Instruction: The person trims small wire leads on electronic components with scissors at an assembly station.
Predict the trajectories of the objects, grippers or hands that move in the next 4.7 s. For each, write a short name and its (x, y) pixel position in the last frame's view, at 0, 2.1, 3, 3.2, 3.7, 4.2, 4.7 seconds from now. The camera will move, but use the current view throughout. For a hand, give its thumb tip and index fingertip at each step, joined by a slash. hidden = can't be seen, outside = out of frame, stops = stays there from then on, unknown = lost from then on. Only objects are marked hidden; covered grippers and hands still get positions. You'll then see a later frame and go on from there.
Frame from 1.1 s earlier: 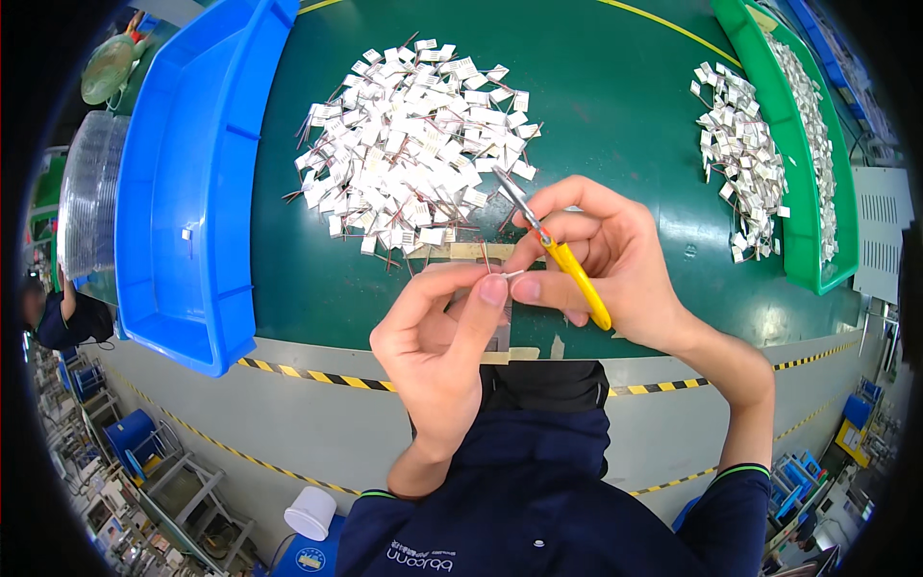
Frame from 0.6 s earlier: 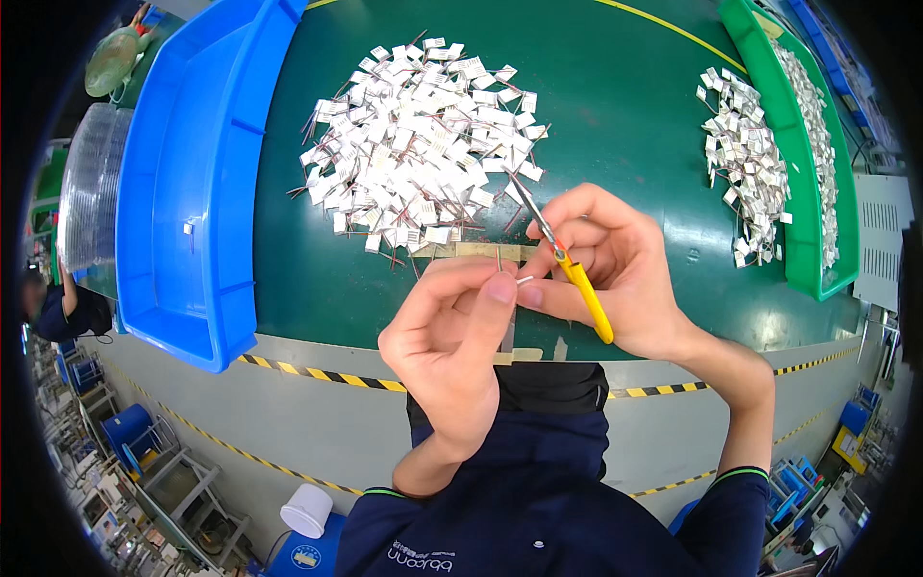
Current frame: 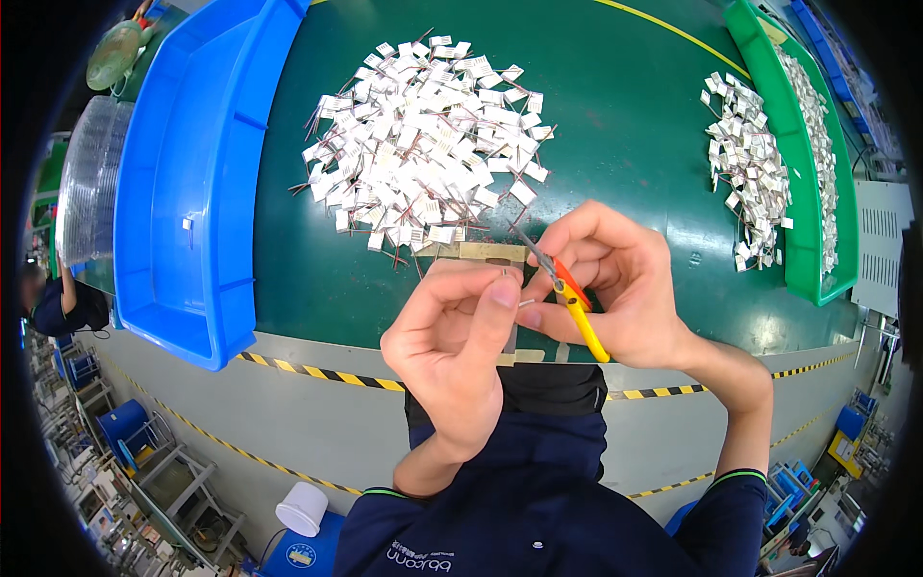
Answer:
yellow and orange handled scissors: (565, 293) (586, 330) (597, 230) (568, 239) (745, 177) (797, 205) (602, 346)
right hand: (531, 318)/(537, 257) (567, 360)/(553, 320) (564, 235)/(561, 202) (554, 259)/(552, 212) (731, 171)/(753, 149) (799, 169)/(819, 168) (559, 354)/(585, 289)

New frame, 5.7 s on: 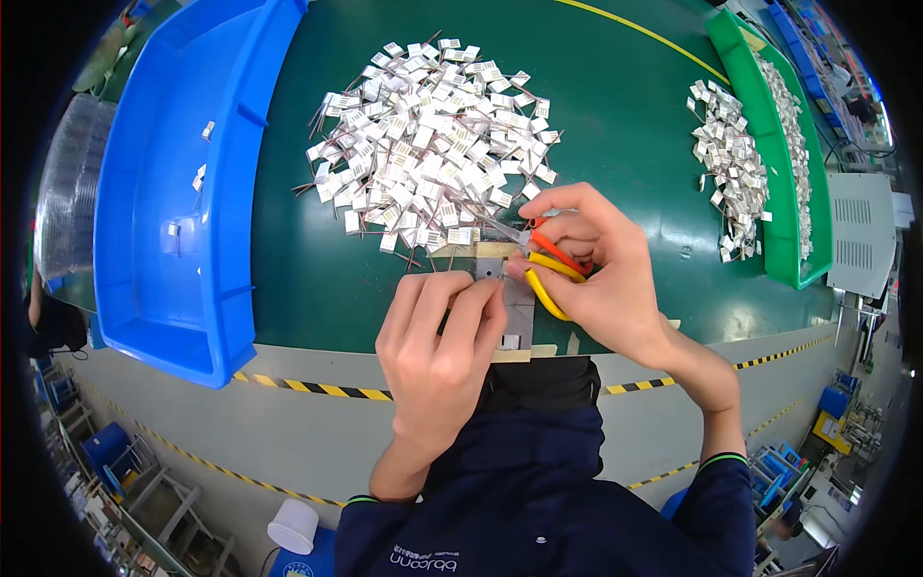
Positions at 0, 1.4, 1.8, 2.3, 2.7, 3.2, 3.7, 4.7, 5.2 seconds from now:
yellow and orange handled scissors: (539, 260) (585, 318) (581, 321) (575, 321) (540, 290) (560, 276) (555, 282) (577, 281) (575, 297)
white connector with wire leads: (511, 342) hidden hidden hidden (508, 319) (527, 294) (525, 300) (535, 284) (536, 301)
left hand: (484, 293)/(482, 288) (486, 330)/(482, 340) (487, 329)/(483, 339) (489, 331)/(485, 343) (499, 322)/(489, 320) (500, 299)/(502, 297) (496, 287)/(499, 287) (516, 291)/(509, 278) (514, 290)/(508, 279)
right hand: (526, 268)/(532, 219) (569, 320)/(569, 318) (566, 322)/(565, 320) (565, 319)/(565, 319) (544, 317)/(518, 264) (532, 309)/(530, 241) (530, 312)/(529, 250) (541, 298)/(556, 236) (547, 307)/(549, 254)

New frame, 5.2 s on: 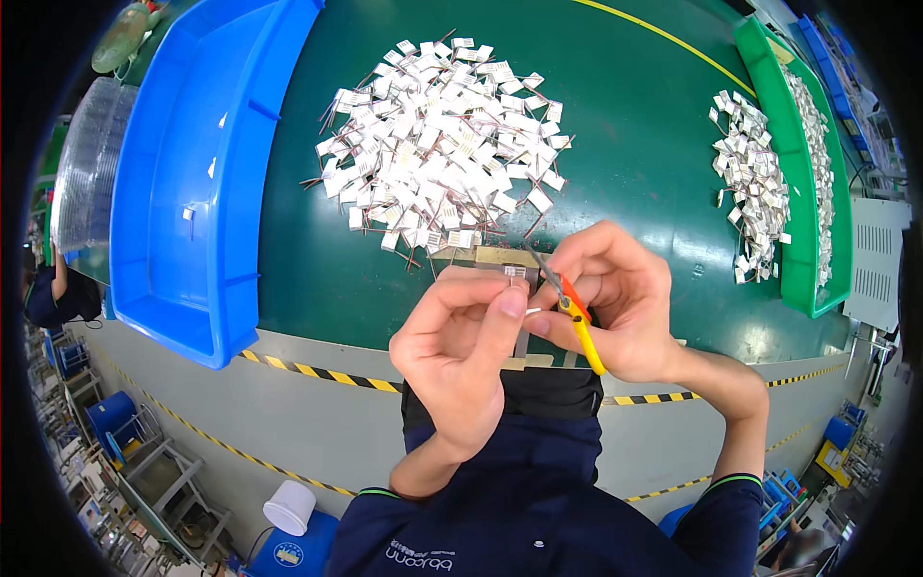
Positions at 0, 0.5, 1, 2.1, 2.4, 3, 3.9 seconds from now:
yellow and orange handled scissors: (574, 310) (590, 317) (600, 345) (585, 289) (581, 290) (576, 306) (591, 257)
white connector with wire leads: (532, 312) (520, 351) (525, 368) (529, 309) (530, 308) (532, 317) hidden
left hand: (510, 299)/(504, 288) (506, 323)/(494, 327) (520, 337)/(506, 343) (508, 318)/(503, 298) (512, 321)/(504, 305) (511, 309)/(504, 300) (481, 309)/(463, 279)
right hand: (545, 318)/(550, 265) (572, 342)/(553, 288) (587, 364)/(560, 327) (546, 323)/(552, 255) (542, 323)/(552, 251) (541, 334)/(554, 269) (568, 266)/(564, 220)

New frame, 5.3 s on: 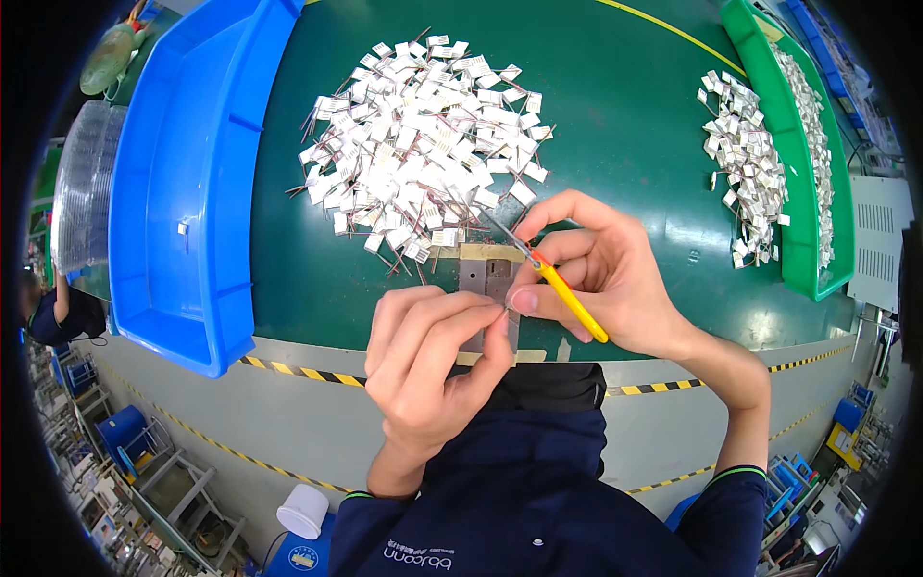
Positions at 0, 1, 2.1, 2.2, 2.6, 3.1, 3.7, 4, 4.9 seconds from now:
yellow and orange handled scissors: (549, 274) (554, 273) (567, 289) (565, 291) (561, 299) (580, 327) (579, 326) (573, 328) (718, 178)
white connector with wire leads: (509, 304) (528, 319) (520, 302) (520, 306) (513, 327) (504, 347) (503, 349) hidden hidden
left hand: (487, 312)/(486, 308) (518, 325)/(506, 306) (505, 289)/(494, 280) (505, 289)/(494, 281) (499, 298)/(488, 293) (497, 316)/(484, 315) (498, 320)/(485, 323) (497, 320)/(481, 323) (405, 258)/(392, 270)
right hand: (527, 301)/(524, 241) (523, 309)/(520, 253) (536, 311)/(541, 239) (537, 312)/(541, 244) (548, 317)/(540, 243) (569, 331)/(540, 314) (568, 330)/(538, 312) (567, 329)/(538, 311) (703, 180)/(724, 137)

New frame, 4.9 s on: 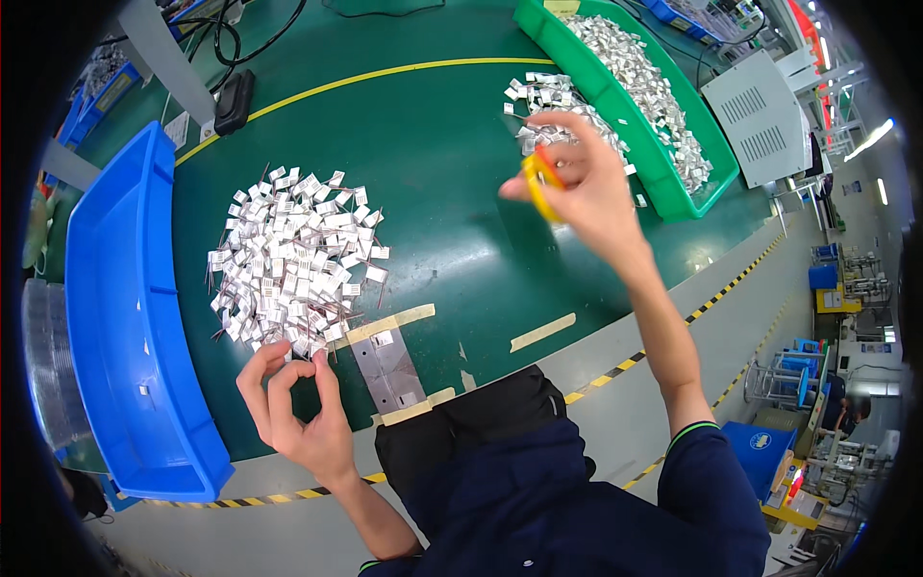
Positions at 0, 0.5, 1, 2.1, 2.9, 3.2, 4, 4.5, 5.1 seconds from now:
yellow and orange handled scissors: (539, 176) (594, 178) (501, 344) (398, 303) (401, 327) (452, 348) (455, 362) (449, 316) (419, 324)
white connector with wire leads: hidden hidden (469, 377) (412, 398) hidden hidden hidden (408, 397) (385, 356)
left hand: (316, 357)/(308, 370) (318, 360)/(311, 370) (460, 388)/(445, 372) (387, 380)/(379, 375) (396, 393)/(392, 413) (398, 393)/(395, 413) (398, 393)/(397, 415) (391, 391)/(371, 385) (378, 366)/(371, 356)
right hand: (526, 185)/(531, 138) (588, 167)/(607, 127) (487, 368)/(470, 285) (394, 318)/(379, 275) (400, 350)/(385, 317) (435, 361)/(439, 351) (440, 371)/(450, 368) (439, 368)/(418, 324) (403, 358)/(385, 294)

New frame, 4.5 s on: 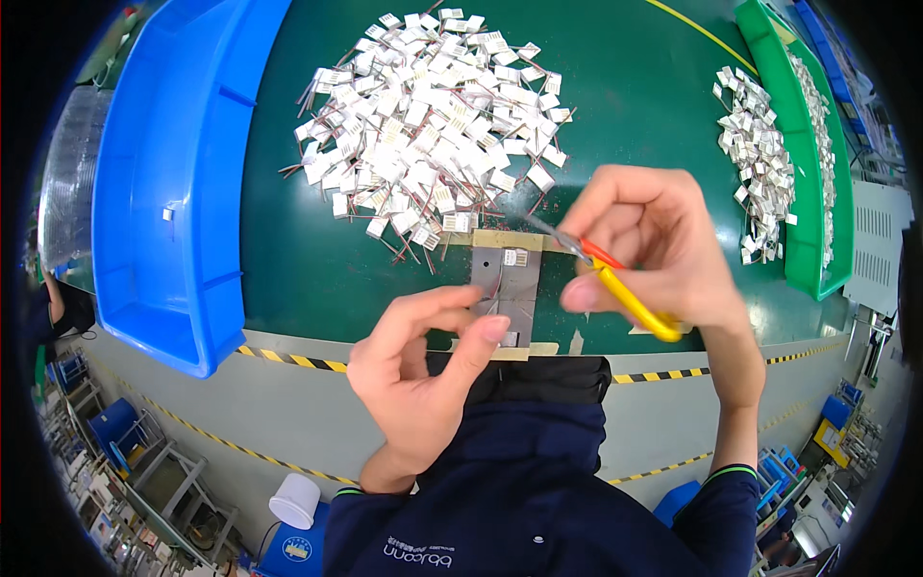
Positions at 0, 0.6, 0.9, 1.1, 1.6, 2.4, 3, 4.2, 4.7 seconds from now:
yellow and orange handled scissors: (606, 271) (572, 264) (575, 263) (571, 265) (565, 287) (601, 318) (598, 327) (586, 230) (565, 241)
white connector with wire leads: (509, 339) (514, 283) (520, 276) (526, 279) (522, 302) (518, 339) (515, 351) hidden hidden
left hand: (490, 323)/(469, 308) (498, 291)/(496, 276) (508, 289)/(499, 268) (502, 286)/(497, 265) (503, 286)/(502, 273) (501, 309)/(492, 313) (510, 317)/(500, 321) (474, 299)/(471, 278) (481, 285)/(479, 274)
right hand: (566, 323)/(566, 262) (534, 295)/(547, 210) (533, 295)/(545, 202) (536, 296)/(549, 204) (548, 302)/(549, 217) (584, 341)/(562, 290) (585, 339)/(554, 311) (564, 228)/(572, 183) (543, 271)/(540, 202)

